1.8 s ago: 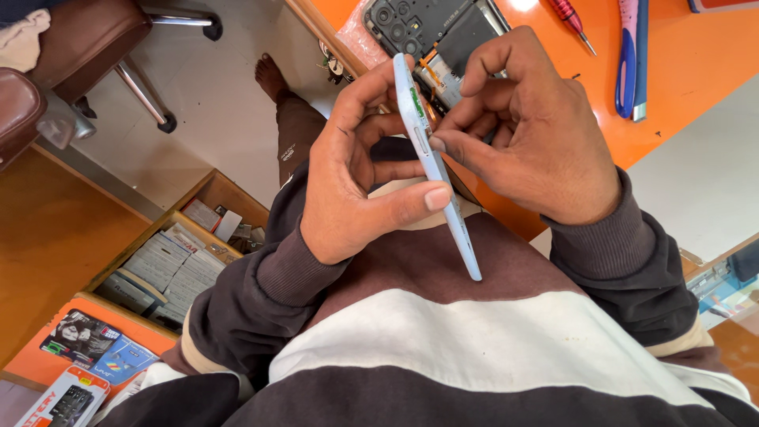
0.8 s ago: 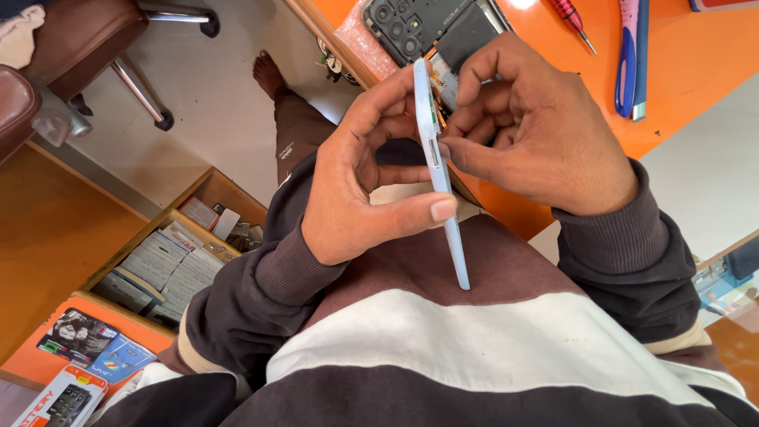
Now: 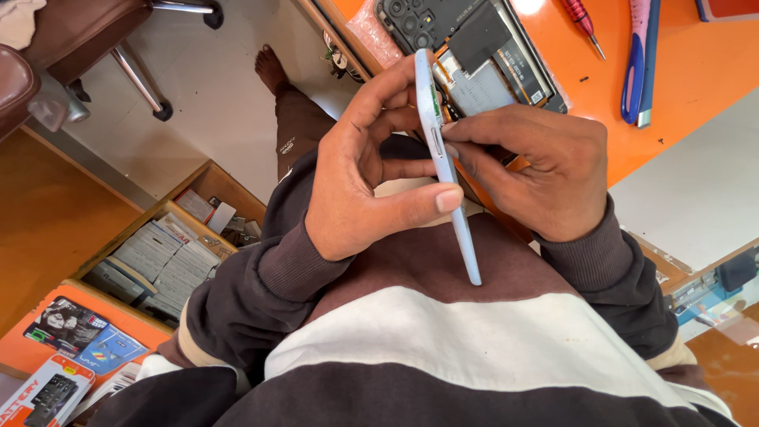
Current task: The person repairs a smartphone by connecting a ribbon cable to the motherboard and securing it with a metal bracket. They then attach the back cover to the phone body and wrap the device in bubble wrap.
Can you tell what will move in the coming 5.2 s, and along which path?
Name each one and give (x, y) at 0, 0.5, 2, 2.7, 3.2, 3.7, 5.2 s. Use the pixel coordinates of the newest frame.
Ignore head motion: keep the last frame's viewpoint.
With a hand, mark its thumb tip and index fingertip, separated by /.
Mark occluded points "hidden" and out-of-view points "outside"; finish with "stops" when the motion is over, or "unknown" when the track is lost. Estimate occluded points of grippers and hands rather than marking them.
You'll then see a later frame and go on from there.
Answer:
light blue phone back cover: (445, 167) (447, 166) (441, 158) (430, 155) (429, 154) (403, 145) (400, 118)
small side button with ribbon cable: (446, 119) hidden (450, 113) (445, 116) (446, 114) (450, 105) (459, 98)
left hand: (449, 196)/(415, 68) (453, 200)/(419, 65) (441, 193)/(416, 63) (425, 177)/(414, 70) (417, 169)/(416, 76) (360, 131)/(405, 80) (341, 83)/(413, 79)
right hand: (461, 144)/(456, 126) (460, 148)/(456, 131) (462, 123)/(499, 101) (460, 119)/(502, 99) (458, 110)/(504, 86) (475, 113)/(516, 85) (456, 118)/(505, 82)

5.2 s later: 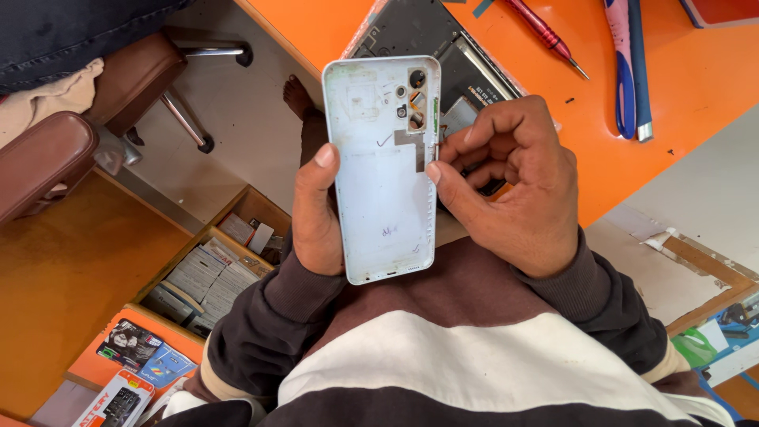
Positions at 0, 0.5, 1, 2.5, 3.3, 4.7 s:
light blue phone back cover: (384, 170) (388, 171) (375, 169) (425, 204) (409, 193) (412, 191)
small side button with ribbon cable: (438, 149) (434, 153) (428, 152) hidden (437, 167) (438, 162)
left hand: (321, 149)/(396, 127) (328, 156)/(400, 143) (311, 141)/(391, 129) (428, 229)/(417, 135) (392, 204)/(396, 132) (394, 202)/(404, 138)
right hand: (438, 166)/(480, 133) (438, 163)/(488, 125) (456, 154)/(489, 122) (426, 166)/(479, 141) (455, 175)/(493, 124) (453, 167)/(462, 166)

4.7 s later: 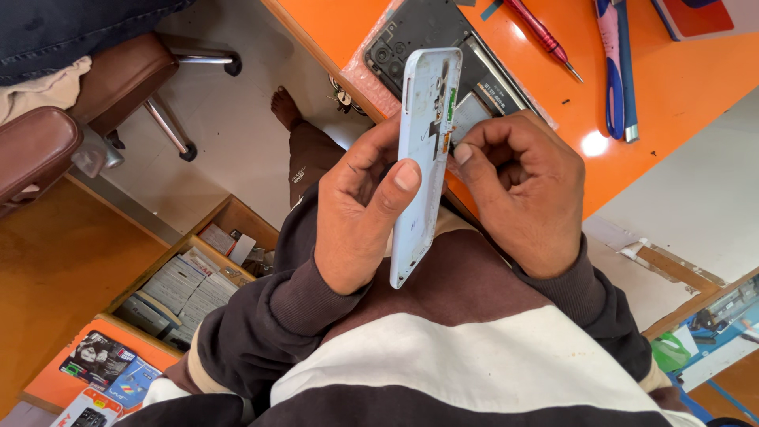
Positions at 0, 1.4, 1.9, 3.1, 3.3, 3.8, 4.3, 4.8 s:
light blue phone back cover: (425, 166) (440, 175) (437, 173) (436, 170) (435, 170) (424, 169) (431, 170) (433, 170)
left hand: (410, 171)/(416, 118) (450, 216)/(430, 119) (449, 214)/(429, 122) (445, 223)/(417, 122) (446, 223)/(413, 121) (436, 213)/(407, 111) (444, 215)/(410, 120) (454, 223)/(408, 112)
right hand: (462, 148)/(470, 148) (464, 145)/(465, 150) (464, 144)/(464, 148) (465, 143)/(464, 146) (460, 144)/(458, 147) (454, 142)/(452, 148) (446, 151)/(448, 145) (449, 154)/(450, 149)

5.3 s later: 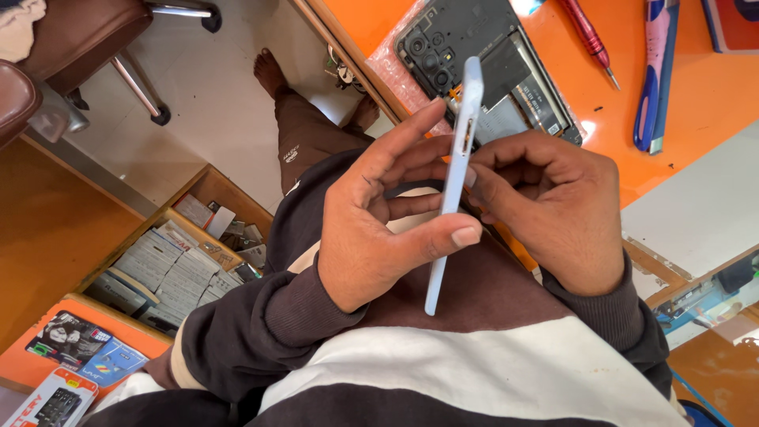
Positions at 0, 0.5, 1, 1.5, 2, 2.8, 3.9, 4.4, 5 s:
light blue phone back cover: (454, 185) (449, 188) (449, 188) (449, 183) (444, 183) (436, 182) (456, 194) (451, 185) (444, 182)
small side button with ribbon cable: hidden hidden (466, 135) (465, 132) (459, 135) (451, 145) (475, 151) (466, 147) (465, 140)
left hand: (473, 236)/(435, 108) (469, 233)/(435, 112) (472, 234)/(437, 118) (470, 230)/(437, 115) (466, 220)/(435, 116) (448, 216)/(429, 126) (461, 255)/(448, 143) (459, 241)/(447, 140) (451, 220)/(442, 129)
right hand: (475, 171)/(476, 161) (476, 171)/(476, 152) (477, 164)/(512, 150) (468, 158)/(507, 143) (463, 157)/(494, 146) (460, 155)/(497, 141) (488, 161)/(536, 126) (479, 154)/(534, 121) (475, 148)/(532, 123)

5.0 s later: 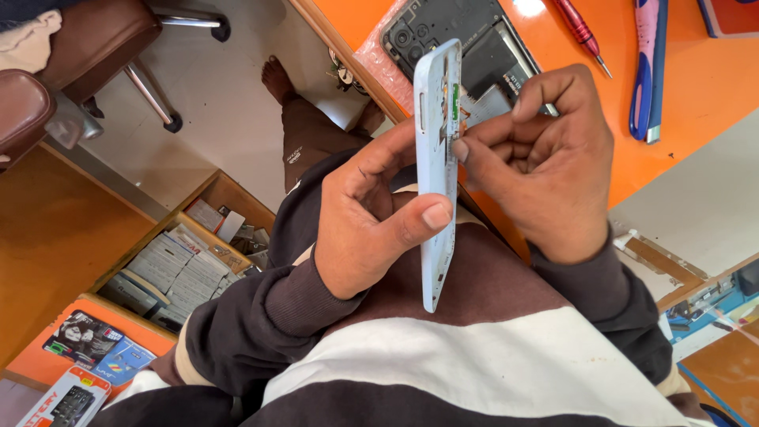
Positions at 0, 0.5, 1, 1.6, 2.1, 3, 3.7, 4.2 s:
light blue phone back cover: (436, 174) (436, 173) (432, 175) (431, 178) (419, 182) (484, 87) (495, 77) (496, 70)
small side button with ribbon cable: (458, 133) (457, 131) (453, 130) (458, 122) (424, 141) hidden hidden hidden
left hand: (444, 211)/(434, 123) (442, 210)/(431, 124) (439, 210)/(431, 122) (435, 212)/(432, 125) (433, 209)/(402, 101) (401, 174)/(404, 87) (421, 164)/(427, 95) (418, 152)/(419, 81)
right hand: (468, 140)/(523, 112) (458, 143)/(520, 118) (456, 144)/(514, 116) (464, 131)/(515, 83) (467, 194)/(493, 140) (478, 177)/(559, 43) (493, 154)/(546, 60) (484, 149)/(546, 69)

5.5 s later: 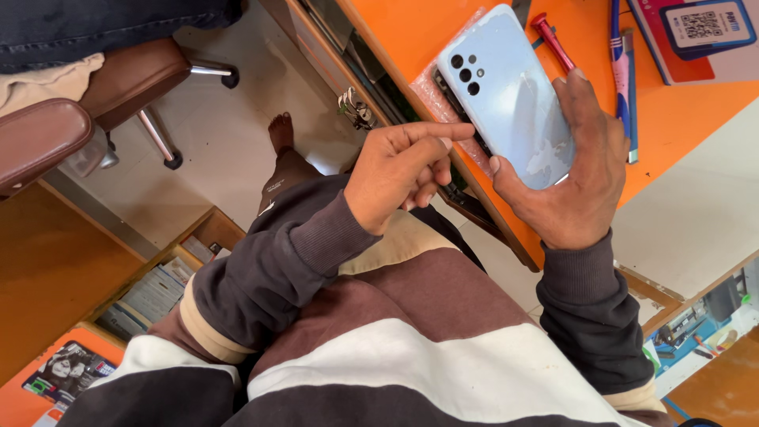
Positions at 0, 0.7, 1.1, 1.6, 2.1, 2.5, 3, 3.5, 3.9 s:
light blue phone back cover: (508, 98) (510, 112) (510, 119) (504, 119) (500, 125) (506, 122) (543, 133) (545, 182) (619, 231)
opened black smartphone body: (445, 88) hidden hidden hidden hidden hidden hidden hidden (579, 179)
bubble wrap sheet: (436, 107) (436, 107) (436, 107) (436, 107) (436, 107) (436, 107) (528, 97) (607, 68) (753, 152)
left hand: (439, 142)/(467, 129) (445, 91)/(443, 62) (446, 95)/(451, 64) (443, 98)/(449, 65) (442, 107)/(468, 47) (441, 104)/(425, 71) (465, 158)/(441, 168) (580, 174)/(586, 105) (602, 264)/(638, 187)
right hand: (497, 158)/(578, 83) (499, 172)/(539, 109) (494, 180)/(535, 115) (489, 183)/(534, 114) (492, 185)/(531, 118) (506, 174)/(557, 94) (520, 167)/(553, 110) (495, 229)/(559, 144) outside/(717, 181)

